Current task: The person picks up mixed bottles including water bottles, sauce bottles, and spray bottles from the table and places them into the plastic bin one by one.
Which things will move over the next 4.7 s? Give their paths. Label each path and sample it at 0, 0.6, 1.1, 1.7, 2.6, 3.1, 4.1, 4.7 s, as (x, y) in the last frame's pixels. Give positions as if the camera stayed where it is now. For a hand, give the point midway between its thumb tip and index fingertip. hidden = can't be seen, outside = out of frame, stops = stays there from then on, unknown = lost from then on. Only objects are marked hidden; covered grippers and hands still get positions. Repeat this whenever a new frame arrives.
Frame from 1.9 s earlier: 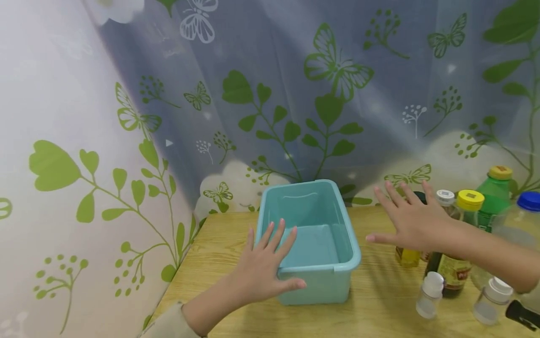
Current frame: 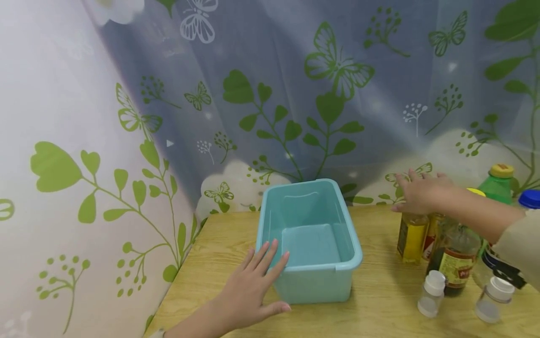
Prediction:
teal plastic bin: (310, 240) (310, 240) (310, 240) (311, 244) (314, 245) (323, 250) stops
small yellow oil bottle with black cap: (413, 233) (413, 233) (413, 233) (412, 232) (409, 232) (408, 231) (397, 228) (389, 210)
left hand: (289, 272) (283, 263) (281, 261) (278, 264) (281, 267) (289, 272) (295, 279) (295, 279)
right hand: (388, 190) (390, 192) (397, 196) (407, 206) (399, 205) (397, 205) (390, 196) (382, 176)

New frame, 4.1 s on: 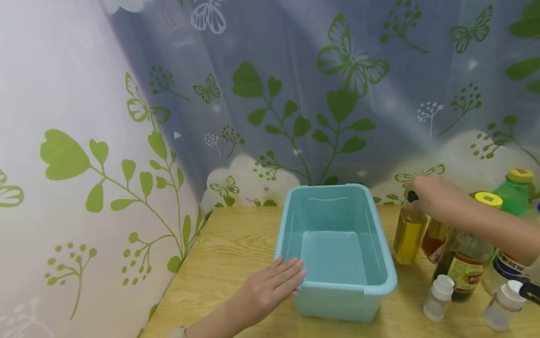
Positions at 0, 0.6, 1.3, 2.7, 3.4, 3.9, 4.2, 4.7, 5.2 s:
small yellow oil bottle with black cap: (410, 231) (404, 213) (399, 182) (332, 181) (314, 196) (309, 205) (308, 207) (307, 213) (307, 214)
right hand: (400, 197) (394, 177) (391, 154) (322, 153) (304, 171) (298, 183) (300, 187) (300, 193) (301, 194)

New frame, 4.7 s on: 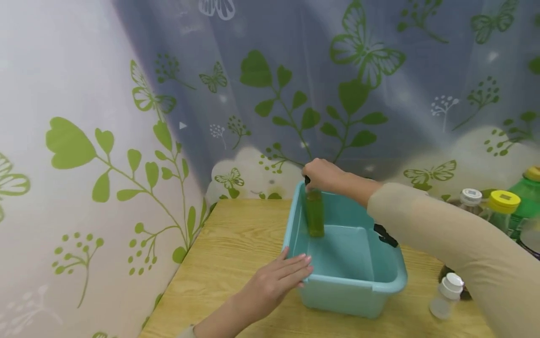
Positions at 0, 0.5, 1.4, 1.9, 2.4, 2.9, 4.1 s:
right hand: (307, 188) (308, 189) (322, 159) (331, 145) (351, 138) (391, 169) (485, 204)

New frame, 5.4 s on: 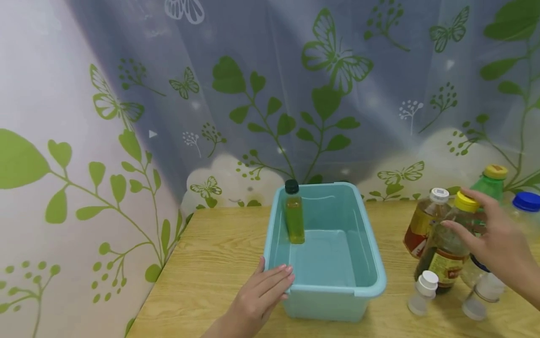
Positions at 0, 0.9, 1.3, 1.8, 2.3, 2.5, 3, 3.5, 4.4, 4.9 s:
dark sauce bottle with yellow cap: (447, 245) (449, 242) (452, 240) (460, 229) (466, 212) (465, 203) (448, 184) (426, 163) (363, 157) (339, 174)
right hand: (443, 203) (444, 203) (447, 200) (458, 186) (464, 165) (464, 158) (451, 133) (427, 114) (360, 110) (331, 132)

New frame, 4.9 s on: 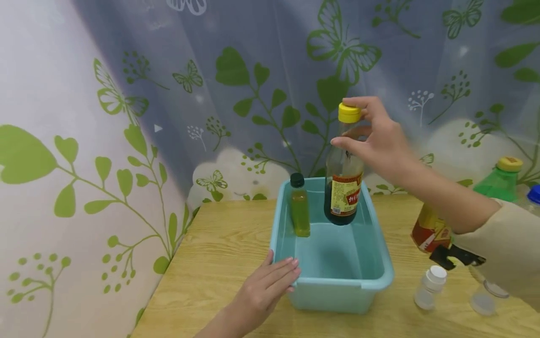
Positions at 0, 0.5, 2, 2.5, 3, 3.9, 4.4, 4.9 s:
dark sauce bottle with yellow cap: (344, 169) (333, 184) (324, 201) stops
right hand: (336, 125) (324, 144) (313, 167) (311, 166) (311, 165) (340, 142) (375, 155) (423, 164)

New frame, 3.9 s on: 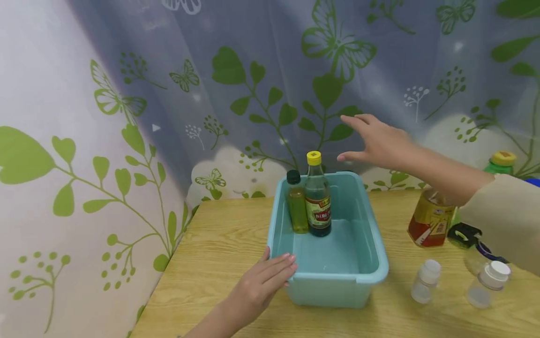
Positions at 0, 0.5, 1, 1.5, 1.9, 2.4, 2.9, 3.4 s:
clear Pepsi bottle with blue cap: (501, 240) (501, 240) (501, 240) (501, 240) (501, 240) (501, 240) (501, 240) (506, 230)
right hand: (335, 140) (369, 151) (416, 160) (488, 154) (508, 166) (506, 183) (502, 197) (500, 198)

